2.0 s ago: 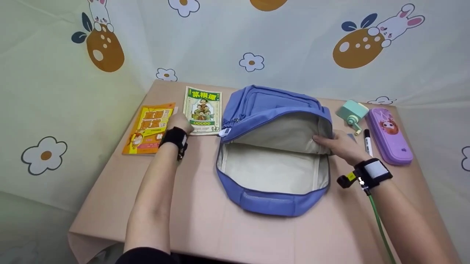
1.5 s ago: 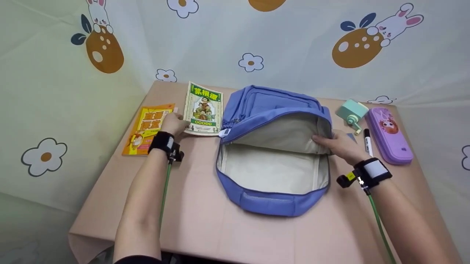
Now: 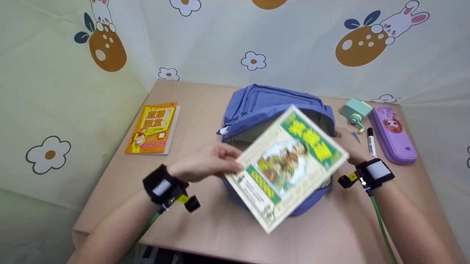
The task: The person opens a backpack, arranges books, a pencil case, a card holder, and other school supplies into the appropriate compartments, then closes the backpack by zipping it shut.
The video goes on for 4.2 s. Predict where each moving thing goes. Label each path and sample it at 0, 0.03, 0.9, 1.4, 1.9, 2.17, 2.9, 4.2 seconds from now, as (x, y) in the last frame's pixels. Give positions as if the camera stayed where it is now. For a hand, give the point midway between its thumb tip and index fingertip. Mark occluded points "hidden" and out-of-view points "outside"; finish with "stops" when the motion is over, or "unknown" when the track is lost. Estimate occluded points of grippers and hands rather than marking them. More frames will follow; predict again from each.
green and cream book: (285, 166) (285, 172) (265, 160) (269, 148) stops
blue backpack: (272, 117) (272, 122) (276, 136) stops
left hand: (242, 168) (243, 171) (238, 168) (247, 154) (250, 146) (250, 148) (233, 152) (157, 127)
right hand: (316, 140) (316, 139) (315, 127) (314, 129) stops

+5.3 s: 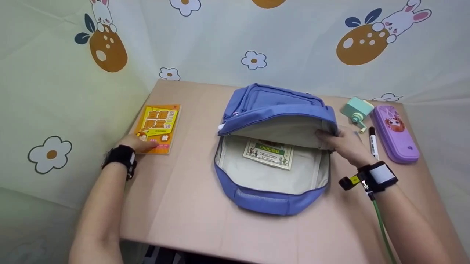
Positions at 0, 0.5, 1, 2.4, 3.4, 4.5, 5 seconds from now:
orange and yellow book: (156, 129) (157, 129) (157, 129) (179, 106) (251, 133) (264, 164) (267, 158)
blue backpack: (275, 137) (276, 137) (275, 137) (275, 138) (299, 152) (277, 138) (277, 137)
left hand: (146, 146) (146, 147) (142, 146) (153, 119) (211, 131) (234, 159) (242, 157)

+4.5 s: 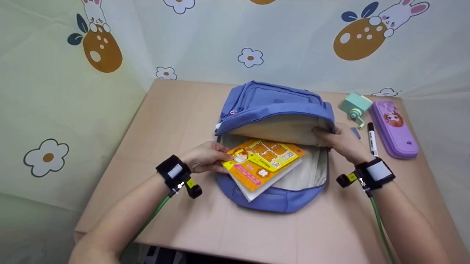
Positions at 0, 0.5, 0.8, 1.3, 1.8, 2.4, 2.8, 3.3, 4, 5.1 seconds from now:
orange and yellow book: (261, 163) (264, 156) (266, 150) (266, 148) (266, 148) (265, 151) (265, 151) (265, 151) hidden hidden
left hand: (232, 158) (239, 156) (242, 150) (246, 143) (238, 144) (210, 132) (220, 131) (223, 139) (222, 155) (221, 163)
right hand: (311, 129) (311, 128) (311, 128) (310, 129) (310, 131) (310, 132) (310, 134) (313, 138) (318, 154) (320, 166)

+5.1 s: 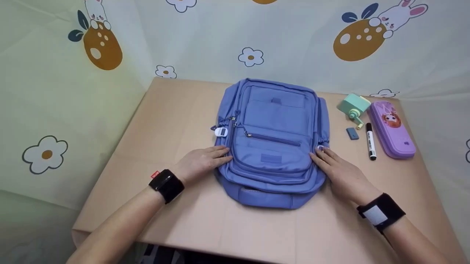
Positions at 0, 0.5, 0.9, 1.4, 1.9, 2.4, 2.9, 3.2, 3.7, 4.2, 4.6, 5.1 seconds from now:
left hand: (220, 161) (222, 166) (266, 169) (311, 184) (301, 187) (305, 181) (307, 176) (303, 178) stops
right hand: (320, 165) (316, 165) (314, 164) (316, 161) (332, 148) (323, 155) (324, 150) (323, 147) (326, 149) (324, 148) (323, 149) (328, 150)

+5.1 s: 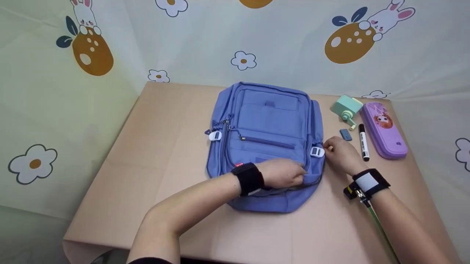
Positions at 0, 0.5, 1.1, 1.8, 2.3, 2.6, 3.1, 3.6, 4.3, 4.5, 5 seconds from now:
left hand: (298, 182) (298, 182) (297, 182) (298, 182) (299, 182) (299, 183) (300, 184) (298, 183) (297, 187) (298, 192) (295, 188)
right hand: (322, 152) (323, 157) (323, 160) (324, 163) (325, 167) (325, 168) (326, 171) (326, 174) (324, 176) stops

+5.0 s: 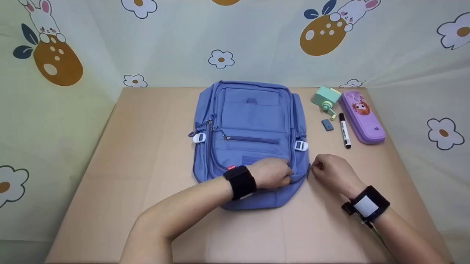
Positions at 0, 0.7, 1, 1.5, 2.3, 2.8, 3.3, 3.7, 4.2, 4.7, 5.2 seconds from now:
left hand: (283, 182) (283, 182) (284, 184) (282, 187) (281, 179) (280, 180) (280, 181) (262, 186) (254, 183) stops
right hand: (311, 170) (311, 180) (310, 180) (309, 179) (307, 184) (301, 190) (296, 194) (297, 192) (297, 193) (290, 194) (275, 195)

